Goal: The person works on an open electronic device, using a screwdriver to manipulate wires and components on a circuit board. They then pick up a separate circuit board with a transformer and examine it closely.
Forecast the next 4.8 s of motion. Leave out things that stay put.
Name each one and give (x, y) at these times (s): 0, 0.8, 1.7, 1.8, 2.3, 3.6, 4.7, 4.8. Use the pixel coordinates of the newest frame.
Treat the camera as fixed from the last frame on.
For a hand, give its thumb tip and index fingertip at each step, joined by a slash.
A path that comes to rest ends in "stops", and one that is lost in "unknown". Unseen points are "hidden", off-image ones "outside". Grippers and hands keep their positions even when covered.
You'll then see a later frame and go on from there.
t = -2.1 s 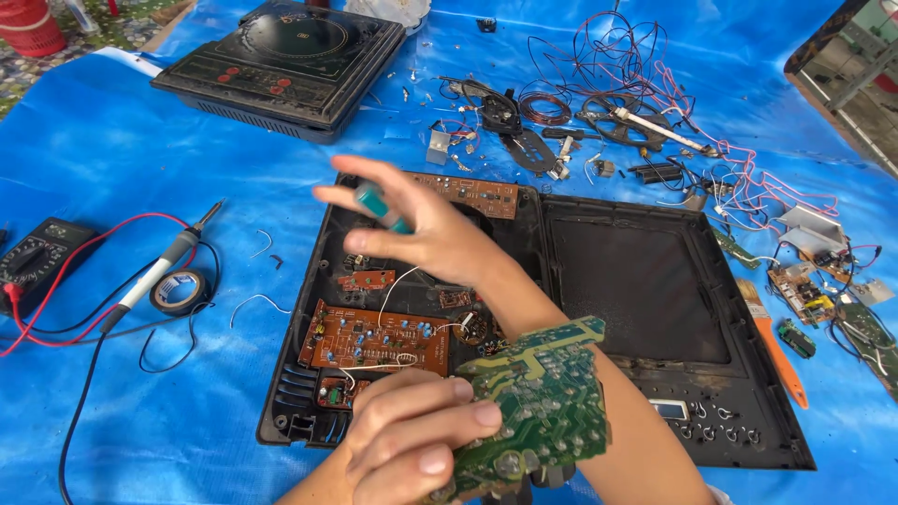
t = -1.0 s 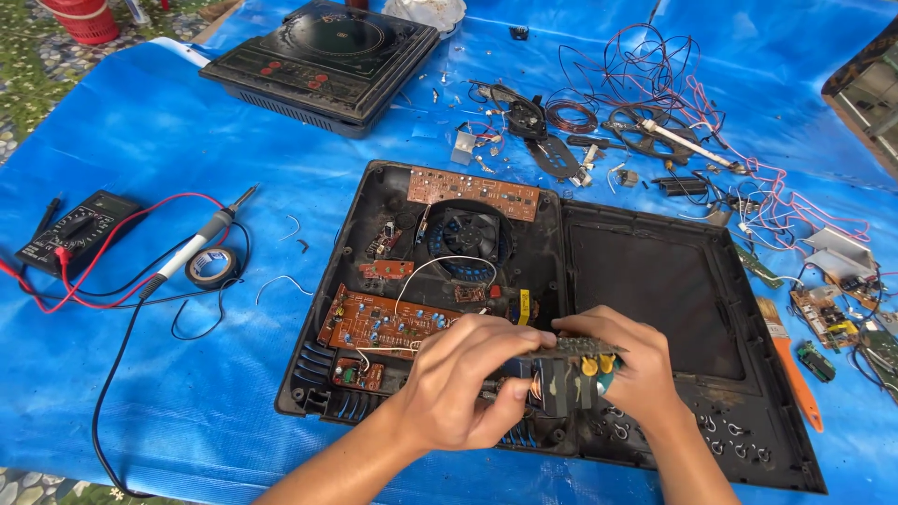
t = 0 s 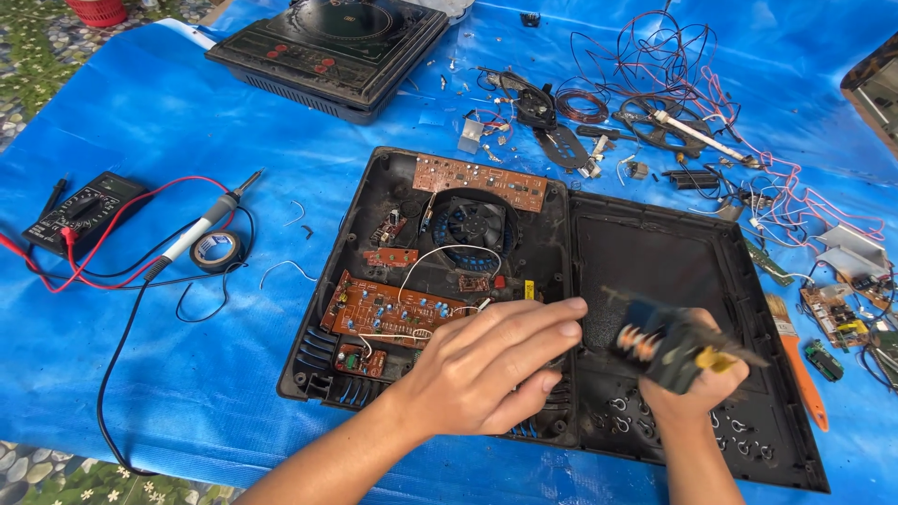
green circuit board with transformer: (679, 341) (745, 316) (742, 316) (737, 315) (730, 323) (651, 304) (557, 309) (559, 312)
teal-handled screwdriver: (683, 382) (710, 377) (705, 377) (703, 377) (699, 383) (662, 380) (626, 399) (629, 398)
left hand: (551, 374)/(573, 331) (307, 210)/(332, 197) (284, 222)/(292, 196) (284, 221)/(293, 194) (279, 206)/(268, 193) (650, 359)/(644, 224) (545, 354)/(482, 230) (548, 360)/(494, 243)
right hand: (654, 333)/(655, 343) (686, 317)/(730, 326) (678, 319)/(701, 327) (677, 321)/(686, 329) (679, 330)/(670, 338) (659, 336)/(650, 352) (574, 373)/(614, 355) (580, 371)/(622, 360)

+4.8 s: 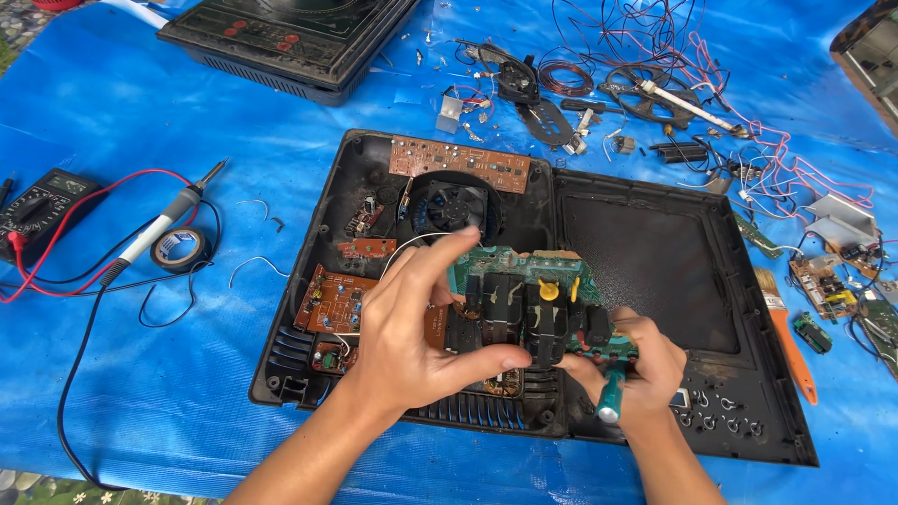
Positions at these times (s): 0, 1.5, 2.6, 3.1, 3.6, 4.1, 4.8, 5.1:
green circuit board with transformer: (536, 304) (527, 296) (529, 289) (528, 289) (529, 292) (528, 289) stops
teal-handled screwdriver: (612, 389) (638, 370) (616, 383) (603, 380) (628, 388) (646, 383) (654, 382) (654, 382)
left hand: (522, 360)/(460, 236) (531, 360)/(469, 239) (507, 328)/(503, 273) (506, 328)/(506, 275) (506, 333)/(504, 279) (504, 329)/(500, 278) stops
right hand: (561, 363)/(605, 348) (594, 325)/(598, 312) (578, 352)/(591, 309) (562, 343)/(589, 312) (580, 343)/(593, 311) (598, 340)/(585, 311) (609, 341)/(589, 307) (608, 342)/(587, 307)

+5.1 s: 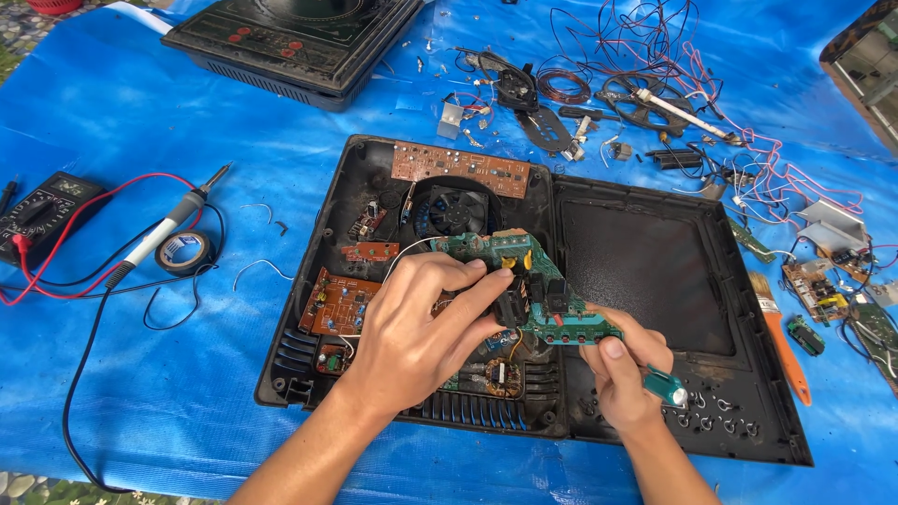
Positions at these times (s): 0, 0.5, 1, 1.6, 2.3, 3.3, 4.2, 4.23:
teal-handled screwdriver: (652, 382) (631, 380) (626, 382) (603, 374) (628, 377) (640, 377) (610, 373) (610, 373)
right hand: (608, 342)/(587, 308) (585, 339)/(581, 307) (578, 344)/(586, 308) (558, 344)/(581, 309) (582, 337)/(583, 306) (592, 341)/(579, 306) (565, 341)/(580, 302) (565, 341)/(580, 302)

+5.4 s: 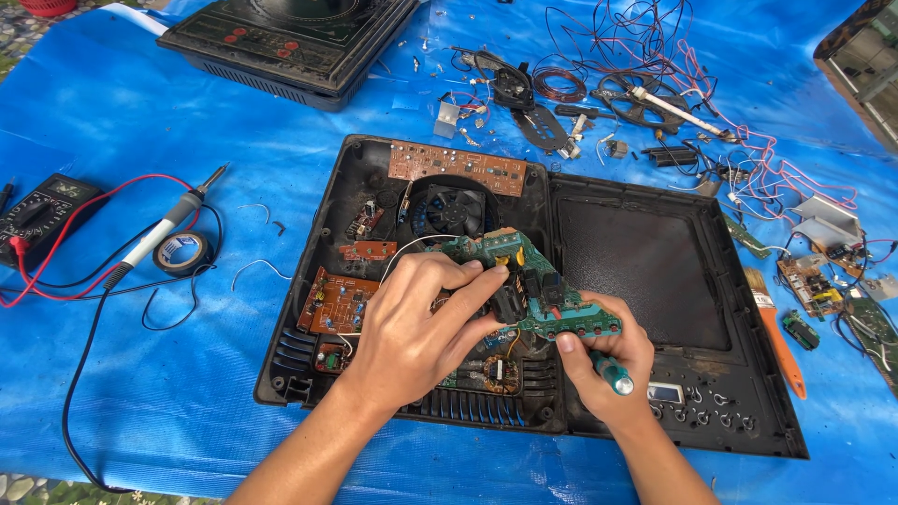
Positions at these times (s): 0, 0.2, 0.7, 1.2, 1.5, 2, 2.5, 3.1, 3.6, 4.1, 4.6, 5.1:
teal-handled screwdriver: (608, 369) (607, 369) (608, 369) (606, 370) (617, 375) (620, 369) (612, 372) (599, 368) (621, 372) (633, 369) (649, 369) (653, 367)
right hand: (562, 338)/(578, 300) (563, 338)/(579, 299) (564, 337)/(580, 299) (562, 335)/(579, 300) (571, 332)/(578, 301) (578, 328)/(576, 300) (562, 337)/(575, 296) (550, 340)/(579, 302) (573, 332)/(578, 283) (586, 334)/(578, 283) (608, 333)/(592, 277) (610, 330)/(589, 281)

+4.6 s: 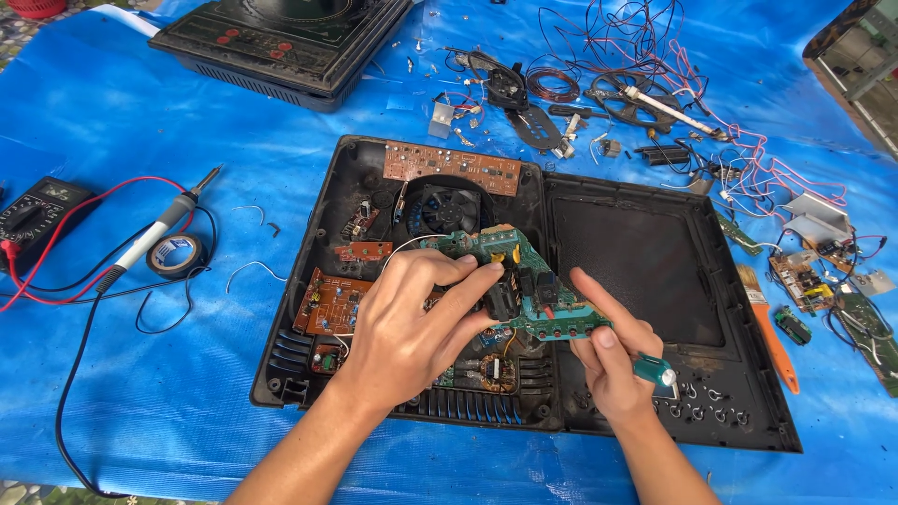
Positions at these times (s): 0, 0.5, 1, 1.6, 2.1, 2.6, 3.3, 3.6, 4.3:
teal-handled screwdriver: (643, 366) (647, 365) (644, 362) (663, 335) (673, 339) (674, 349) (673, 348) (672, 348) (684, 327)
right hand: (602, 331)/(586, 275) (604, 328)/(583, 279) (604, 327)/(582, 279) (667, 296)/(656, 256) (668, 313)/(661, 241) (762, 341)/(676, 254) (763, 344)/(681, 251) (762, 342)/(678, 252) (688, 285)/(646, 284)

